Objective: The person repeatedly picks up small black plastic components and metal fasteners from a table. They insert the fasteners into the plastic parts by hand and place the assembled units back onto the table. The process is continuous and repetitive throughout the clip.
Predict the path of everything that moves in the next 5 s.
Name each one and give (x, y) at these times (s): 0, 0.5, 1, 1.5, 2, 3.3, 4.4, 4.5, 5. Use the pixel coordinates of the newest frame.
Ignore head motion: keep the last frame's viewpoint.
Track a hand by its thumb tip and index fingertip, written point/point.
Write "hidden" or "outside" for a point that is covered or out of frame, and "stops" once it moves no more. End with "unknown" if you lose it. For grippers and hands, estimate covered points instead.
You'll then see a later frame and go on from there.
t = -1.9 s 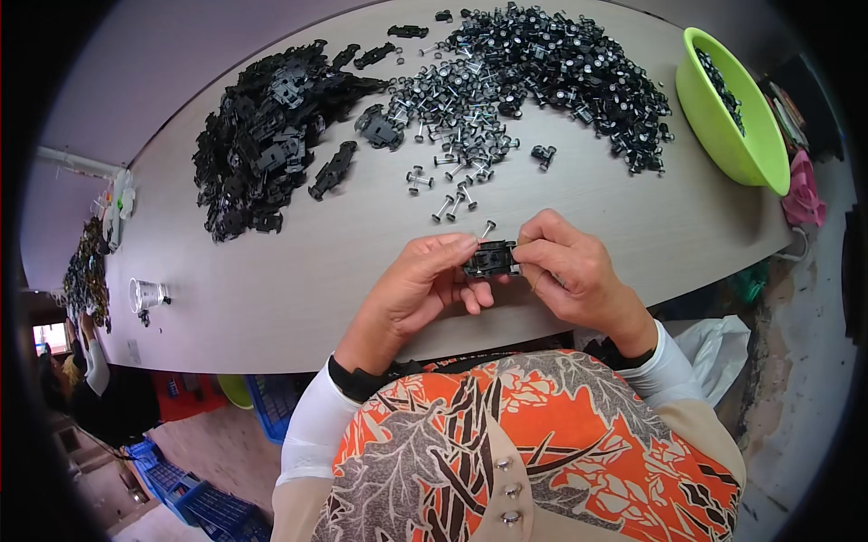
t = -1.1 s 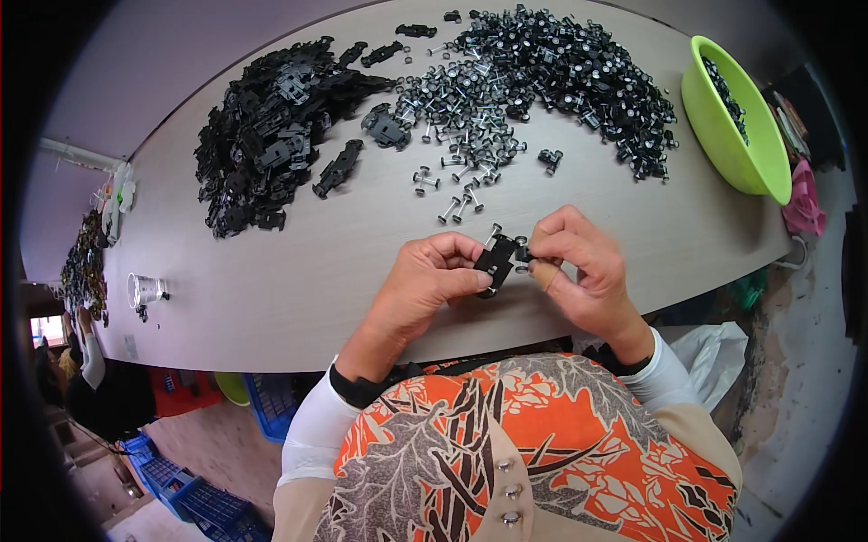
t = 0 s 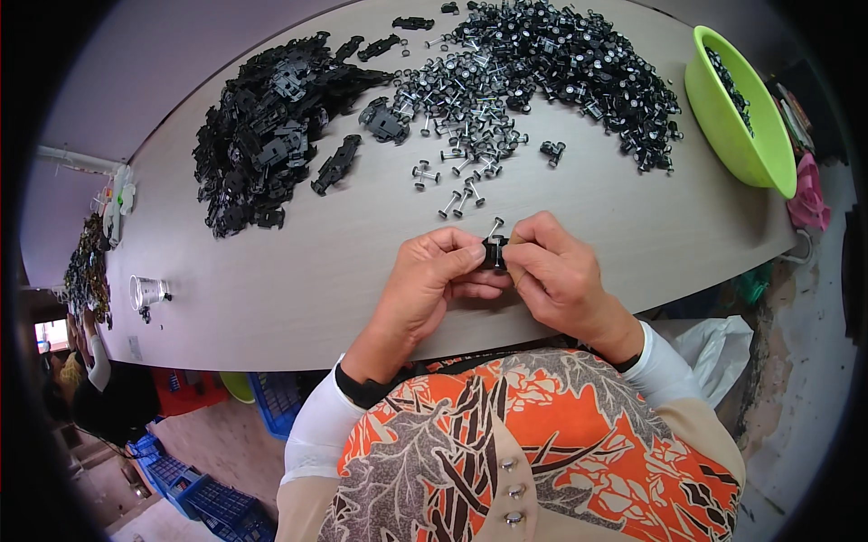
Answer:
black plastic toy car chassis: (494, 253) (492, 268) (399, 313) (314, 402) hidden hidden hidden hidden hidden
black plastic toy car chassis: (336, 161) (336, 161) (336, 161) (336, 161) (347, 146) (461, 223) (487, 256) (484, 260) (495, 270)
metal axle with wheels: (495, 228) (495, 228) (495, 228) hidden hidden (492, 237) (502, 255) (500, 259) (510, 272)
left hand: (477, 246)/(483, 248) (483, 257)/(478, 266) (398, 318)/(360, 312) (314, 401)/(306, 405) (355, 156)/(338, 137) (467, 239)/(472, 225) (486, 238)/(490, 256) (482, 234)/(487, 250) (495, 250)/(497, 266)
right hand: (517, 264)/(510, 259) (508, 276)/(492, 257) (563, 187)/(549, 159) (493, 246)/(498, 226) (509, 224)/(511, 208) (502, 242)/(487, 217) (505, 270)/(511, 248) (505, 276)/(507, 254) (509, 292)/(507, 261)

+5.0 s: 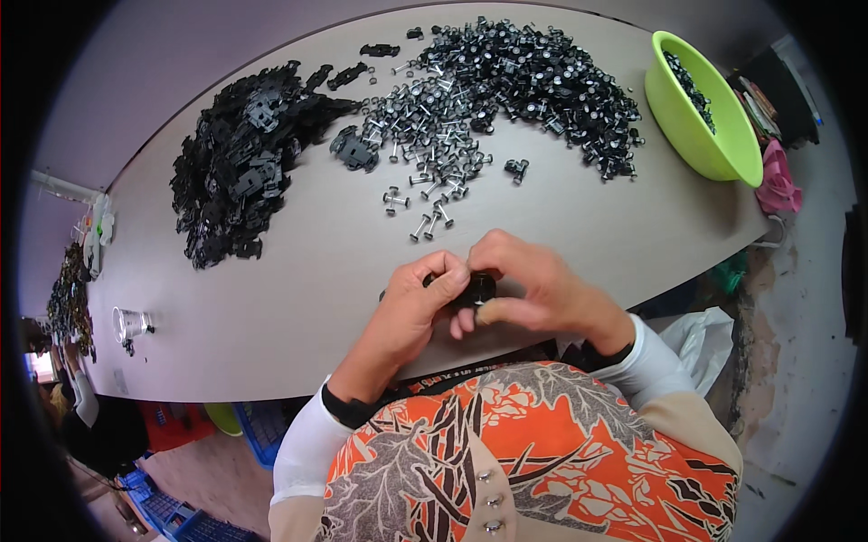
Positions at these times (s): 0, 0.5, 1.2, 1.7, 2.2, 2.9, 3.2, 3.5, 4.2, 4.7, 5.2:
black plastic toy car chassis: (467, 287) (455, 275) (466, 274) (452, 285) (367, 369) (302, 432) hidden hidden hidden hidden hidden
black plastic toy car chassis: (372, 283) (372, 283) (372, 283) (372, 283) (372, 283) (372, 283) (372, 283) (383, 299) (366, 281) (394, 272) (427, 287)
black gearbox with wheels: (515, 169) (508, 199) (494, 252) (458, 282) hidden hidden hidden hidden hidden hidden hidden
metal axle with wheels: (481, 289) (474, 278) (489, 273) hidden hidden hidden hidden hidden hidden hidden hidden
metal axle with wheels: hidden hidden (430, 226) (430, 226) (430, 226) (430, 226) (430, 226) (428, 228) (471, 247) (472, 253) (441, 280)
left hand: (466, 269)/(469, 284) (464, 261)/(462, 266) (430, 240)/(474, 260) (442, 268)/(449, 285) (448, 312)/(436, 317) (300, 439)/(287, 446) (305, 372)/(302, 373) (393, 284)/(378, 235) (371, 266)/(374, 239) (412, 278)/(414, 247) (427, 267)/(431, 277)
right hand: (482, 307)/(477, 278) (527, 203)/(510, 200) (515, 255)/(505, 249) (476, 291)/(474, 291) (452, 325)/(429, 304) (486, 119)/(481, 115) (511, 131)/(510, 124) (436, 234)/(434, 217) (486, 259)/(482, 244) (485, 265)/(468, 241) (463, 287)/(434, 265)

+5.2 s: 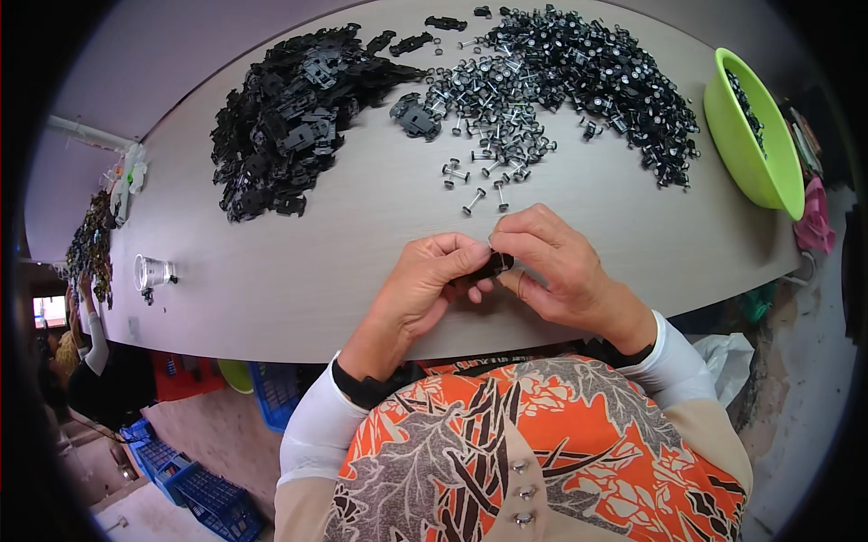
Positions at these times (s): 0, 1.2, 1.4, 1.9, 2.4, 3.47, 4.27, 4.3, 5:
black plastic toy car chassis: (488, 266) (500, 247) (509, 242) (509, 251) (497, 271) (324, 394) hidden hidden hidden
black plastic toy car chassis: (416, 115) (416, 115) (416, 115) (416, 115) (416, 115) (416, 115) (408, 129) (414, 135) (489, 240)
black plastic toy car chassis: hidden hidden hidden hidden hidden hidden (394, 128) (393, 133) (441, 164)
black gearbox with wheels: (591, 129) (581, 155) (572, 211) (575, 215) (506, 270) hidden hidden hidden hidden
metal axle with wheels: (500, 260) (518, 243) (527, 240) (528, 247) hidden hidden hidden hidden hidden
metal axle with wheels: (502, 196) (502, 196) (502, 196) (502, 196) (502, 196) (498, 199) (510, 223) (510, 224) (522, 250)
left hand: (482, 246)/(483, 256) (489, 217)/(514, 231) (490, 241)/(510, 228) (489, 236)/(508, 239) (483, 246)/(512, 258) (333, 397)/(313, 399) (404, 151)/(405, 118) (405, 158)/(402, 125) (503, 252)/(502, 237)
right hand: (515, 271)/(493, 244) (586, 165)/(582, 159) (574, 219)/(576, 211) (584, 224)/(580, 218) (519, 278)/(518, 275) (514, 212)/(500, 200) (516, 224)/(513, 215) (517, 224)/(514, 216) (526, 263)/(516, 240)

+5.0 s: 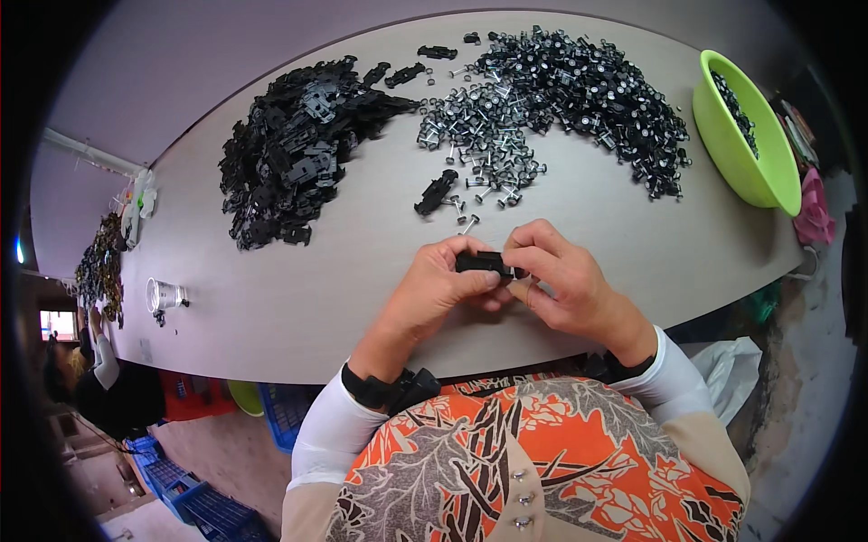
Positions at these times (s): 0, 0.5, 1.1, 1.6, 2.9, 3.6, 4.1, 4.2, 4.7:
black plastic toy car chassis: (483, 263) (516, 277) (515, 278) (517, 284) (512, 271) (513, 265) (503, 268) (503, 267) (441, 315)
black gearbox with wheels: hidden hidden hidden hidden hidden (547, 248) (511, 269) (511, 269) hidden
black gearbox with wheels: hidden hidden hidden (608, 197) (575, 177) stops
metal axle with wheels: (514, 271) (528, 276) (530, 277) (531, 284) (532, 274) (534, 267) hidden hidden hidden
left hand: (497, 274)/(497, 259) (505, 254)/(510, 270) (508, 261)/(512, 275) (506, 269)/(515, 274) (495, 242)/(519, 253) (482, 237)/(518, 257) (490, 248)/(510, 267) (493, 253)/(509, 270) (445, 315)/(422, 314)
right hand: (520, 284)/(508, 262) (536, 293)/(538, 274) (557, 275)/(561, 251) (636, 213)/(629, 189) (568, 266)/(563, 262) (559, 258)/(557, 251) (519, 281)/(523, 278) (518, 283)/(523, 281) (506, 295)/(489, 281)

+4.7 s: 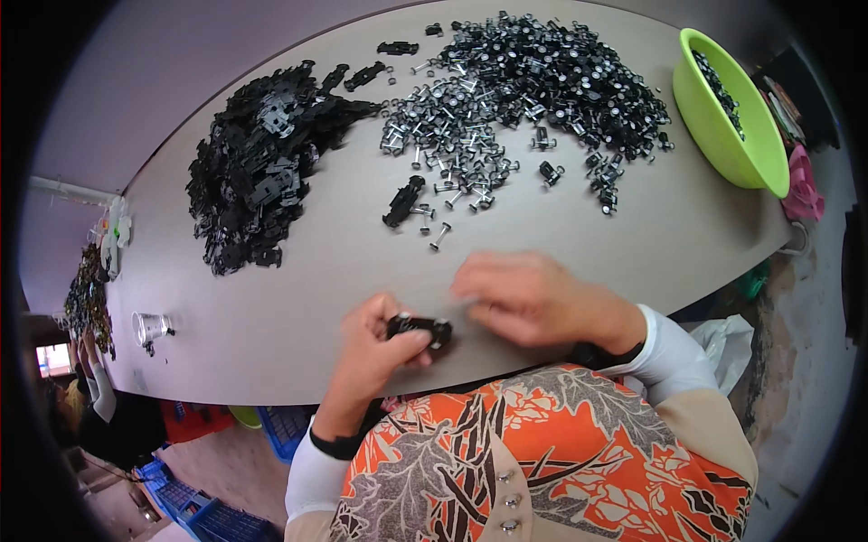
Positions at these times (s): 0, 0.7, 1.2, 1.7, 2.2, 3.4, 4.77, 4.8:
black plastic toy car chassis: (403, 201) (403, 201) (389, 204) (450, 247) (464, 278) (489, 285) (485, 294) (485, 296)
black gearbox with wheels: (551, 172) (551, 172) (551, 172) (551, 172) (551, 172) (547, 175) (495, 292) (494, 295)
metal axle with wheels: (441, 236) (466, 239) (472, 241) (480, 244) (476, 276) (503, 284) hidden hidden
left hand: (424, 329)/(400, 330) (356, 273)/(347, 270) (383, 221)/(390, 194) (457, 266)/(474, 256) (465, 274)/(455, 273) (482, 274)/(493, 270) (474, 283)/(477, 297) (473, 285)/(477, 299)
right hand: (484, 306)/(465, 295) (474, 246)/(475, 238) (476, 249)/(471, 237) (488, 260)/(480, 240) (492, 284)/(465, 259) (547, 180)/(542, 167) (504, 301)/(503, 302) (502, 304)/(501, 305)

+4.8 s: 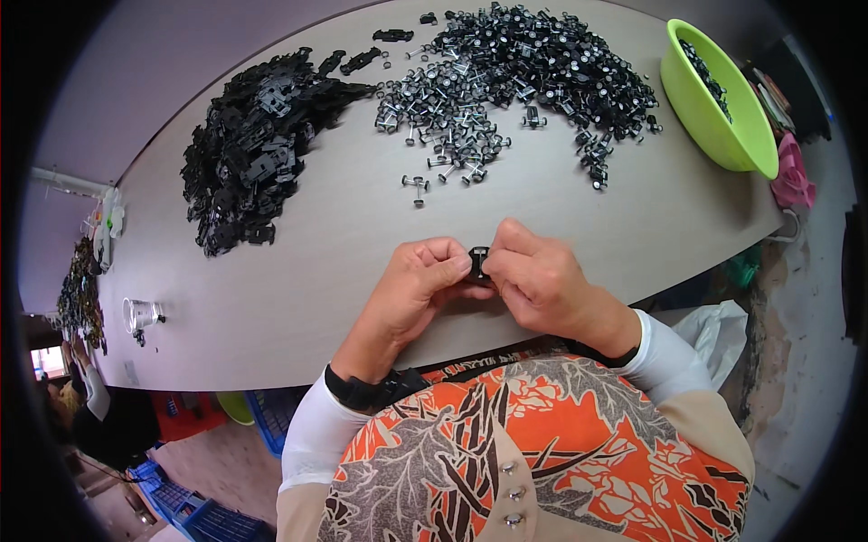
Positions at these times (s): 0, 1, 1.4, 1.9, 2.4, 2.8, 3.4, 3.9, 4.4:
black plastic toy car chassis: hidden hidden hidden hidden (430, 239) (467, 242) (484, 280) (486, 252) (479, 241)
pile of black plastic chassis: (252, 146) (252, 146) (266, 134) (279, 146) (297, 149) stops
black gearbox with wheels: (533, 118) (533, 118) (533, 118) (533, 118) (533, 118) (533, 118) (533, 118) (535, 117) (544, 190)
metal axle with wheels: hidden hidden hidden (485, 201) (481, 206) (504, 229) (502, 238) (500, 245) (493, 232)
left hand: (466, 254)/(471, 269) (264, 346)/(257, 344) (287, 152)/(238, 133) (307, 174)/(293, 154) (434, 222)/(444, 208) (472, 259)/(476, 234) (494, 260)/(489, 269) (489, 246)/(494, 247) (484, 247)/(491, 226)
right hand: (496, 275)/(495, 274) (468, 190)/(461, 172) (494, 204)/(491, 184) (492, 217)/(488, 195) (488, 221)/(487, 207) (514, 248)/(504, 214) (511, 283)/(491, 257) (547, 122)/(540, 112) (543, 191)/(548, 188)

